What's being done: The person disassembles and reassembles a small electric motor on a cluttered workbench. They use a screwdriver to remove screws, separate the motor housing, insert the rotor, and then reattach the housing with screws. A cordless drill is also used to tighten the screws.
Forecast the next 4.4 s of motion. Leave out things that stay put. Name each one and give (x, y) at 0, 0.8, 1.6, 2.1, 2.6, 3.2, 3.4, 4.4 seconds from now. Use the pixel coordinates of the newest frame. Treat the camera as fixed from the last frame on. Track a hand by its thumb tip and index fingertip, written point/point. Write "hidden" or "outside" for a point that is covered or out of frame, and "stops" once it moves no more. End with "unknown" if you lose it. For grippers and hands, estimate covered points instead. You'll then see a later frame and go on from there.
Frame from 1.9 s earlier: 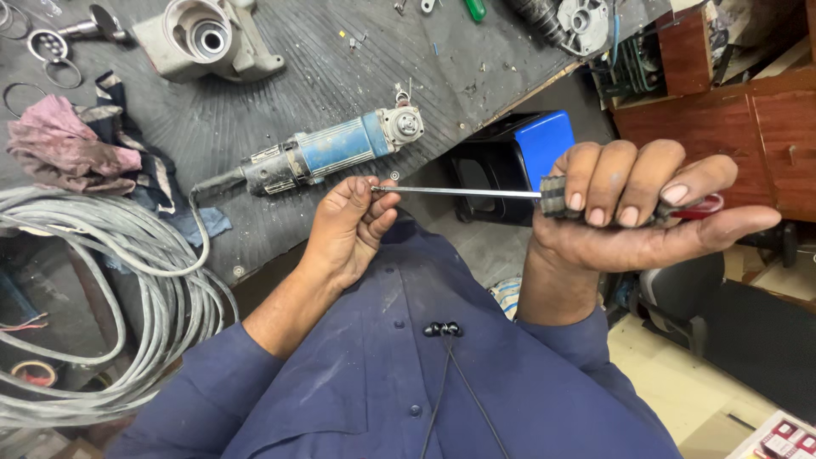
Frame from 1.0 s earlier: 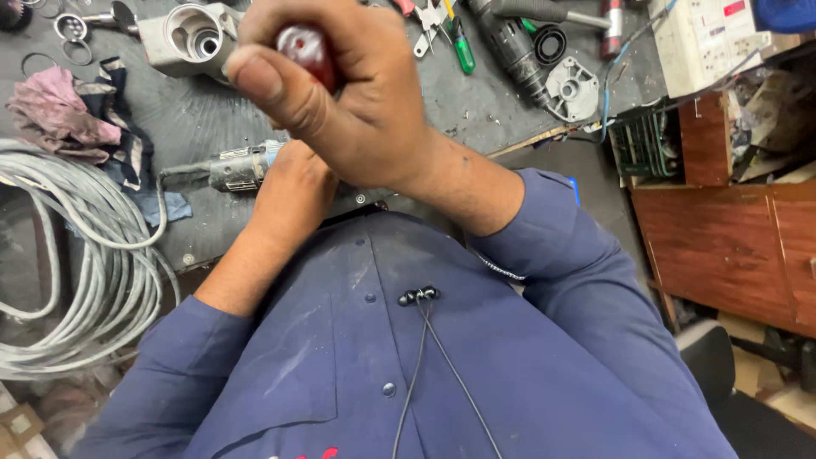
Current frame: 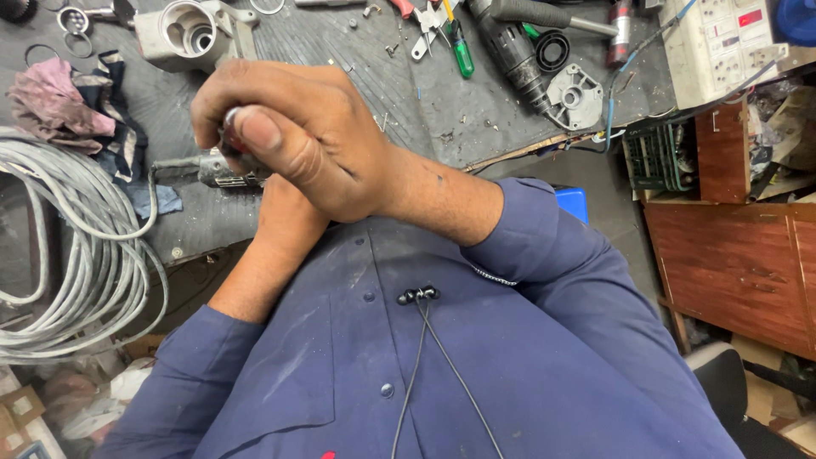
long screwdriver with red tape-wrapped handle: (238, 143) (354, 139) (368, 169) (362, 151) (356, 134) (349, 151) (337, 135) (368, 136)
left hand: (344, 169)/(338, 135) (380, 152)/(343, 107) (390, 191)/(391, 108) (391, 182)/(405, 124) (376, 157)/(411, 127) (370, 143)/(370, 116) (402, 173)/(381, 95) (359, 158)/(405, 131)
right hand: (248, 118)/(224, 139) (361, 198)/(346, 85) (363, 174)/(357, 119) (400, 176)/(352, 124) (393, 180)/(357, 96) (409, 158)/(340, 113) (390, 211)/(353, 114) (373, 230)/(347, 99)

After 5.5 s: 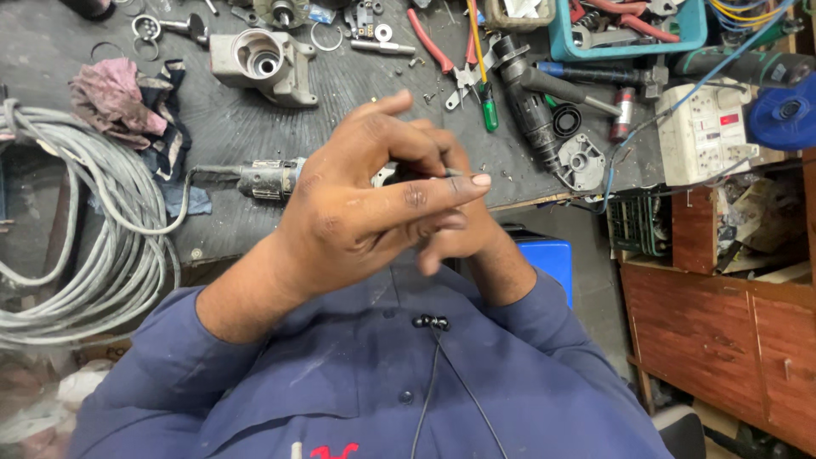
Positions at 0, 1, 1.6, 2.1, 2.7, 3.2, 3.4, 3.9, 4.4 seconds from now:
long screwdriver with red tape-wrapped handle: (414, 175) (417, 211) (383, 179) (409, 244) (572, 242) (573, 201) (553, 192) (543, 198) (561, 178)
small metal screw: hidden hidden hidden hidden hidden (377, 178) (388, 197) (380, 190) (379, 173)
left hand: (462, 223)/(490, 174) (355, 226)/(369, 173) (360, 225)/(371, 176) (366, 178)/(371, 171) (435, 102)/(436, 90) (364, 183)/(373, 177) (360, 185)/(373, 183) (362, 186)/(372, 183) (357, 174)/(369, 169)
right hand: (424, 248)/(411, 167) (503, 299)/(432, 293) (377, 294)/(382, 246) (381, 325)/(434, 243) (638, 257)/(639, 211) (658, 202)/(641, 174) (632, 195)/(617, 167) (619, 204)/(608, 176) (649, 199)/(647, 156)

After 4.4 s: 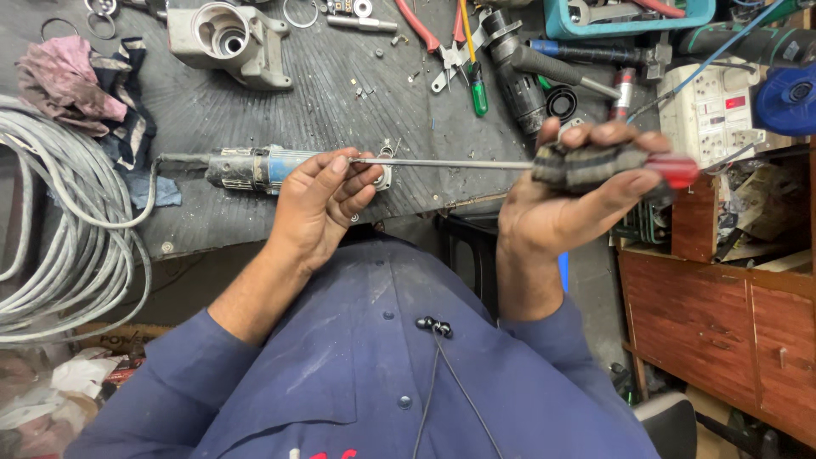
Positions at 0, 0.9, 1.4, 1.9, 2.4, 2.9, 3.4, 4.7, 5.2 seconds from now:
long screwdriver with red tape-wrapped handle: (551, 167) (354, 85) (378, 95) (390, 103) (399, 146) (382, 134) (406, 114) (420, 133) (422, 116)
left hand: (337, 162)/(350, 156) (360, 172)/(357, 161) (357, 172)/(359, 155) (355, 172)/(359, 148) (438, 203)/(407, 122) (445, 140)/(430, 64) (406, 129)/(426, 78) (431, 156)/(437, 87) (429, 122)/(446, 79)
right hand: (644, 191)/(644, 143) (310, 110)/(329, 48) (336, 119)/(350, 57) (348, 141)/(354, 58) (344, 144)/(387, 74) (374, 163)/(391, 82) (413, 145)/(376, 73) (391, 155)/(392, 85) (406, 145)/(387, 69)

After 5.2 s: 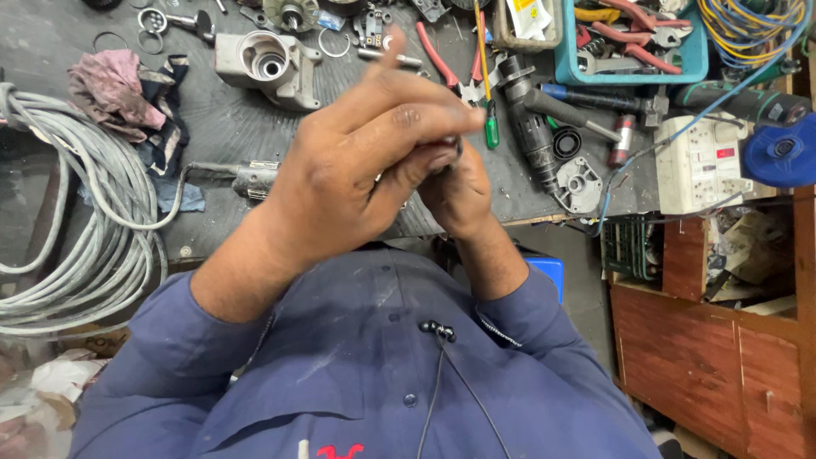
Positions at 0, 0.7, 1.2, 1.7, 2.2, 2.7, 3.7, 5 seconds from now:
long screwdriver with red tape-wrapped handle: (449, 148) (448, 167) (448, 181) (434, 179) (420, 177) (438, 178) hidden (393, 156)
left hand: (460, 156)/(481, 121) (432, 187)/(469, 167) (444, 191)/(466, 145) (439, 173)/(473, 145) (449, 199)/(469, 146) (414, 173)/(464, 156) (437, 189)/(466, 152) (377, 230)/(385, 148)
right hand: (430, 172)/(414, 102) (424, 184)/(419, 125) (399, 215)/(439, 157) (417, 212)/(436, 136) (406, 182)/(449, 128) (410, 194)/(439, 117) (370, 197)/(413, 145) (488, 156)/(459, 199)

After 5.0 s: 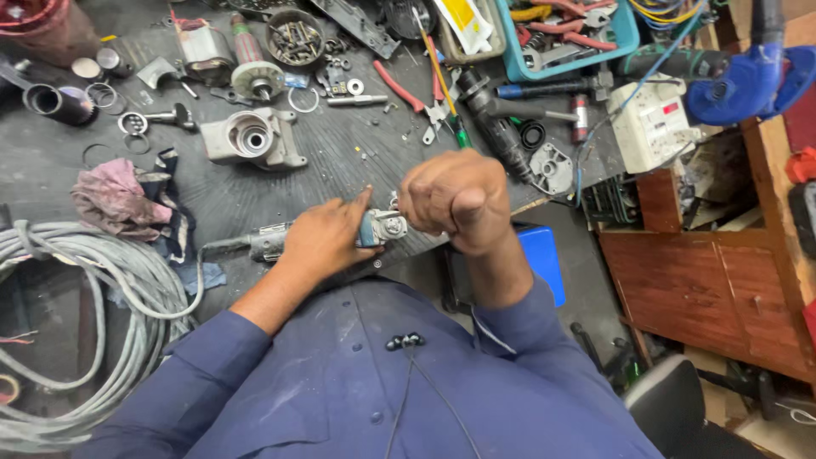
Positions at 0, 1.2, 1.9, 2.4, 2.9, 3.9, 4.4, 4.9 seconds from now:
long screwdriver with red tape-wrapped handle: (398, 212) (558, 212) (557, 226) (519, 256) (515, 305) (535, 239) (522, 215) (472, 220)
small metal screw: hidden hidden hidden (371, 268) (372, 277) (397, 263) (406, 263) hidden
left hand: (381, 254)/(371, 179) (427, 119)/(414, 117) (359, 195)/(360, 173) (355, 262)/(361, 249) (360, 284)/(364, 275) (392, 258)/(396, 253) (405, 262)/(408, 254) (402, 237)/(403, 225)
right hand: (481, 204)/(459, 228) (590, 202)/(597, 191) (595, 234)/(606, 193) (552, 265)/(568, 223) (544, 326)/(576, 281) (561, 252)/(579, 201) (548, 208)/(565, 173) (449, 256)/(489, 196)

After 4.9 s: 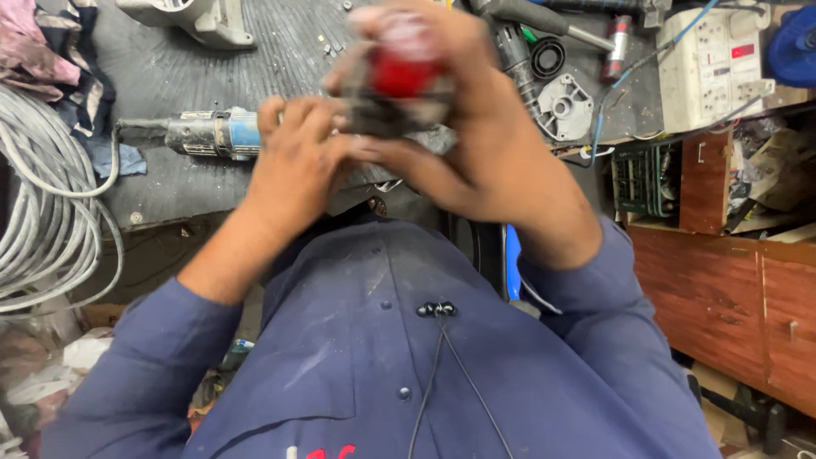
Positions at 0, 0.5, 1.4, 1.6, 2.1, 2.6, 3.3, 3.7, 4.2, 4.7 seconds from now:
long screwdriver with red tape-wrapped handle: (393, 96) (323, 104) (360, 119) (384, 122) (379, 137) hidden hidden hidden hidden (396, 139)
left hand: (361, 157)/(365, 142) (359, 129)/(380, 97) (405, 140)/(364, 66) (405, 152)/(394, 74) (408, 164)/(427, 73) (416, 156)/(445, 79) (438, 142)/(450, 65) (449, 116)/(457, 36) (422, 164)/(454, 79) (426, 146)/(427, 75)
right hand: (367, 154)/(408, 47) (324, 153)/(323, 45) (351, 177)/(357, 61) (420, 137)/(377, 66) (381, 163)/(368, 62) (419, 173)/(381, 77) (396, 158)/(394, 88) (426, 149)/(406, 90) (403, 152)/(378, 88) (376, 146)/(390, 53)

